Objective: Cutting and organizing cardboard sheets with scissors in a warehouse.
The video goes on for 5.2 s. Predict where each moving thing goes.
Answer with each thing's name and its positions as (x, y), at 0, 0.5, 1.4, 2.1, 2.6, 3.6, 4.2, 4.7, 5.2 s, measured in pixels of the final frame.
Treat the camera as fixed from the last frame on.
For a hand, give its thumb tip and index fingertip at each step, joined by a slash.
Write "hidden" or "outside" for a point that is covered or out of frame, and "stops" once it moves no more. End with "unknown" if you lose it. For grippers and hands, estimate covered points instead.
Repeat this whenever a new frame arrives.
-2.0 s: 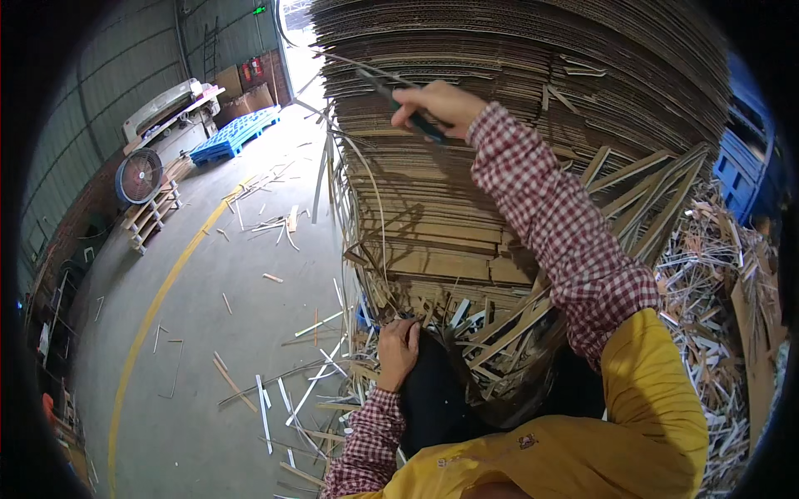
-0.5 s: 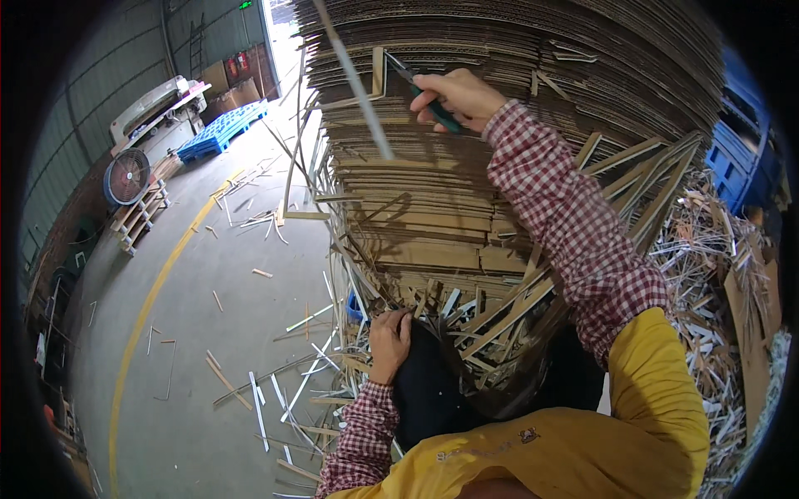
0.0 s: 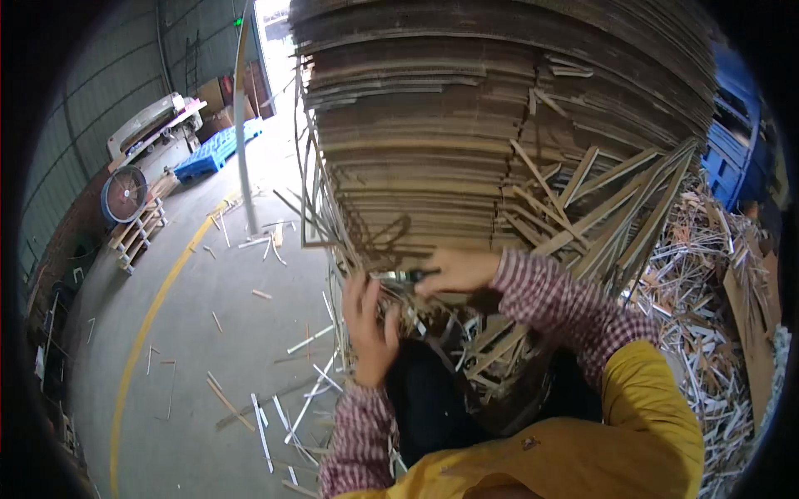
green-handled pliers: (415, 276) (418, 115) (517, 158) (473, 177) (445, 262) (424, 235) (435, 177) (416, 205) (394, 222)
left hand: (384, 307)/(375, 283) (407, 321)/(404, 315) (416, 325)/(415, 320) (411, 327)/(408, 322) (410, 325)/(408, 321) (386, 252)/(384, 224) (385, 248)/(367, 208) (348, 229)/(348, 225) (336, 206)/(334, 179)
right hand: (415, 289)/(432, 296) (417, 109)/(419, 135) (515, 177)/(509, 194) (478, 187)/(475, 204) (444, 278)/(456, 290) (433, 234)/(442, 249) (430, 170)/(435, 194) (414, 220)/(420, 233) (384, 237)/(398, 248)

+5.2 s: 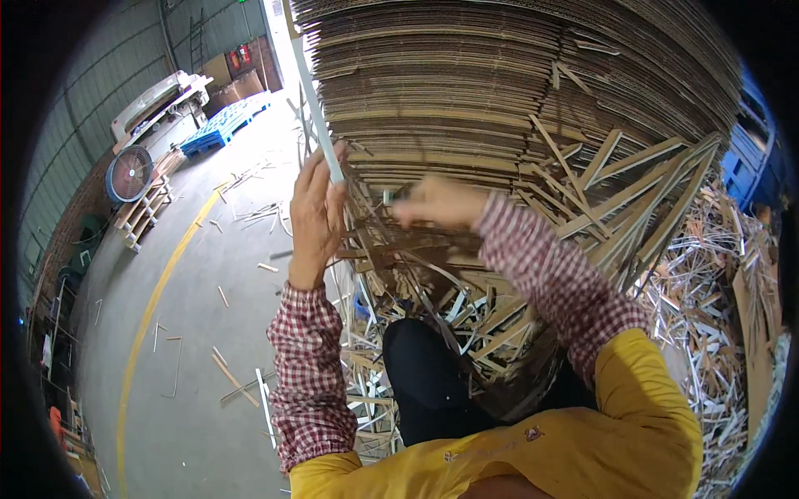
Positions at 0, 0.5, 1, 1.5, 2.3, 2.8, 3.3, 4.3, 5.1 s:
green-handled pliers: (402, 196) (400, 216) (380, 150) (559, 231) (653, 342) (666, 342) (676, 384) (673, 371) (682, 384)
large bundle of cardboard strips: (664, 202) (664, 202) (664, 202) (664, 202) (665, 184) (684, 226) (711, 355) hidden hidden
bunch of bent cardboard strips: hidden hidden hidden hidden (590, 167) (636, 190) (623, 200) (721, 253) hidden
handful of cardboard offcuts: hidden hidden hidden hidden hidden hidden hidden (645, 249) (682, 247)
left hand: (339, 178)/(337, 150) (326, 176)/(324, 149) (310, 176)/(299, 149) (548, 67)/(540, 90) (663, 203)/(650, 146) (692, 232)/(682, 206) (718, 331)/(726, 300) (702, 328)/(704, 317) (685, 301)/(681, 299)
right hand: (391, 211)/(406, 224) (393, 220)/(407, 229) (374, 181)/(390, 187) (555, 256)/(548, 266) (650, 351)/(636, 354) (664, 347)/(652, 345) (676, 384)/(667, 379) (670, 373)/(666, 367) (679, 384)/(672, 378)

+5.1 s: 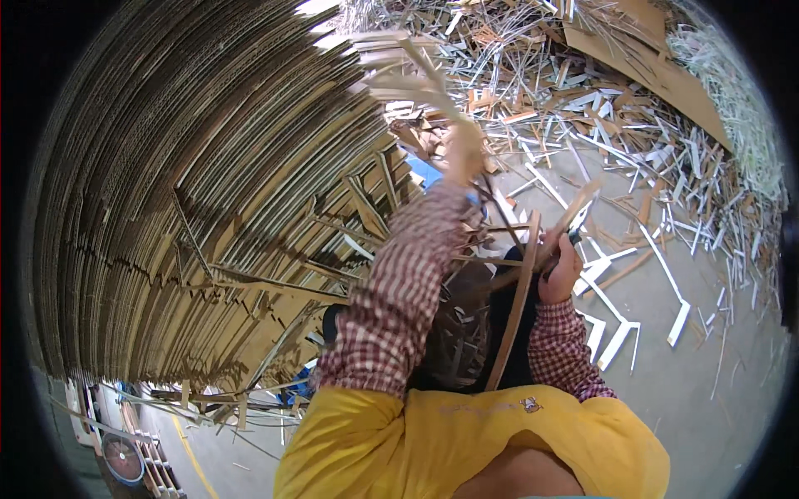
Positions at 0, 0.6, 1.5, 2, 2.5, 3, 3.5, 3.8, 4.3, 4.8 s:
green-handled pliers: (572, 235) (564, 236) (540, 226) (543, 228) (567, 234) (547, 232) (525, 232) (529, 231) (533, 231) (512, 235)
small bunch of angled cardboard strips: (262, 282) (262, 282) (278, 279) (348, 238) (359, 212) (363, 220) hidden hidden hidden hidden
tangle of cardboard scraps: hidden hidden hidden hidden hidden (385, 307) (401, 304) (404, 303) (423, 288) (453, 256)
left hand: (491, 146)/(486, 148) (391, 219)/(373, 227) (349, 275)/(321, 282) (435, 303)/(423, 294) (426, 251)/(421, 254) (458, 260)/(443, 254) (368, 288)/(370, 294) (379, 291)/(381, 297) (411, 283)/(423, 286) (444, 264)/(457, 265)
right hand: (568, 238)/(551, 241) (562, 235)/(548, 230) (530, 235)/(526, 237) (532, 233)/(526, 233) (556, 238)/(547, 238) (543, 232)/(533, 230) (520, 237)/(511, 238) (526, 237)/(516, 238) (527, 236)/(518, 237) (513, 243)/(504, 251)

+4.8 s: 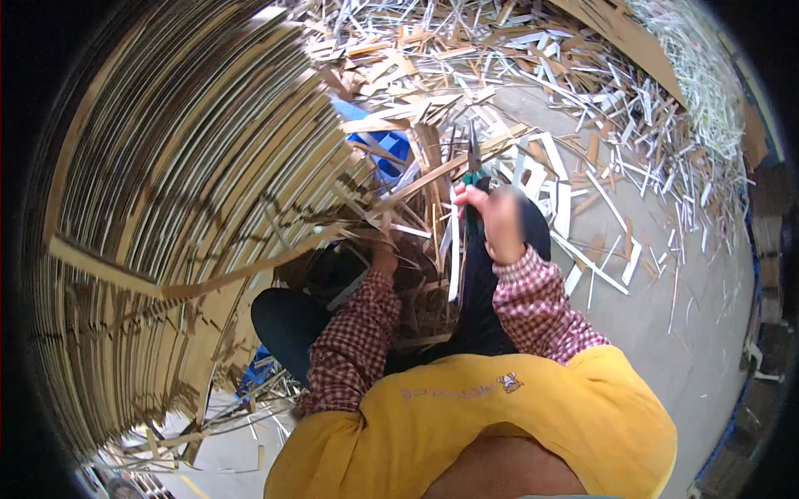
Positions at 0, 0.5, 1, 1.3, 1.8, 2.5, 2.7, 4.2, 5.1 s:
green-handled pliers: (474, 181) (558, 199) (460, 196) (268, 201) (393, 239) (314, 168) (468, 194) (382, 140) (258, 138)
tangle of cardboard scraps: (393, 206) (458, 131) hidden hidden hidden hidden hidden hidden hidden
long bent cardboard strip: (156, 289) (197, 309) (150, 318) (106, 335) (107, 340) (92, 298) (91, 299) (257, 239) hidden
left hand: (384, 216)/(398, 215) (517, 130)/(521, 128) (325, 193)/(286, 182) (122, 359)/(99, 360) (106, 397)/(87, 388) (96, 317)/(79, 313) (94, 314)/(79, 311) (259, 300)/(253, 293) (321, 312)/(310, 300)
right hand: (476, 192)/(464, 200) (547, 205)/(527, 197) (447, 222)/(437, 213) (275, 228)/(288, 227) (383, 243)/(378, 232) (329, 186)/(347, 192) (445, 203)/(454, 209) (390, 169)/(371, 172) (264, 172)/(280, 173)

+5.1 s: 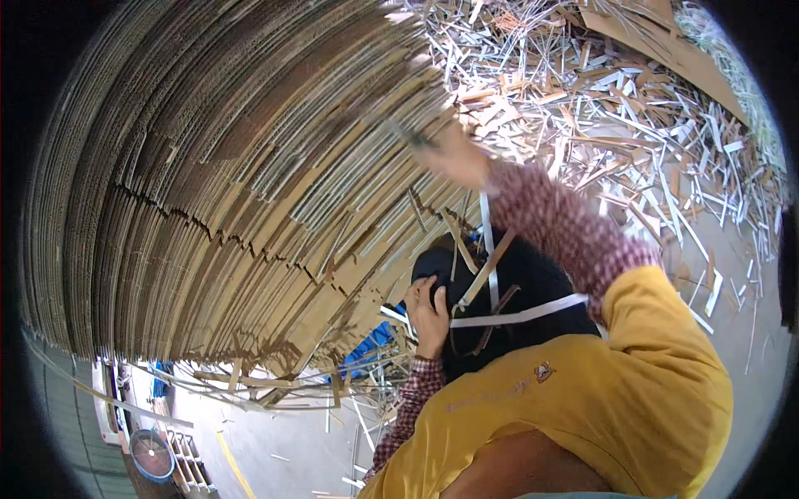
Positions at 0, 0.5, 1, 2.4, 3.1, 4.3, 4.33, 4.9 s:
green-handled pliers: (419, 140) (437, 113) (534, 189) (416, 120) (392, 149) (430, 121) (421, 117) (492, 152)
left hand: (444, 291)/(435, 281) (458, 285)/(452, 276) (454, 290)/(450, 282) (449, 283)/(446, 277) (453, 287)/(451, 281) (462, 287)/(460, 282) stops
right hand: (424, 162)/(432, 168) (442, 125)/(449, 139) (509, 185)/(522, 183) (412, 131)/(432, 143) (395, 162)/(419, 175) (448, 140)/(453, 151) (431, 132)/(438, 145) (500, 163)/(503, 173)

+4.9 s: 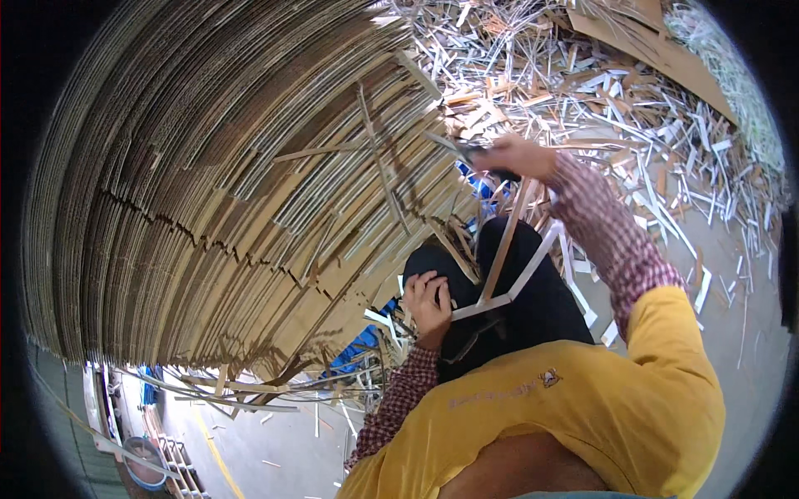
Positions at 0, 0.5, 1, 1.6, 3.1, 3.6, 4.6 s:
green-handled pliers: (474, 153) (484, 179) (316, 176) (378, 114) (420, 81) (418, 88) (418, 59)
right hand: (482, 165)/(485, 175) (469, 189)/(472, 184) (320, 195)/(346, 203) (379, 120)/(396, 138) (420, 92)/(436, 109) (414, 122)/(433, 125) (413, 58)/(432, 79)

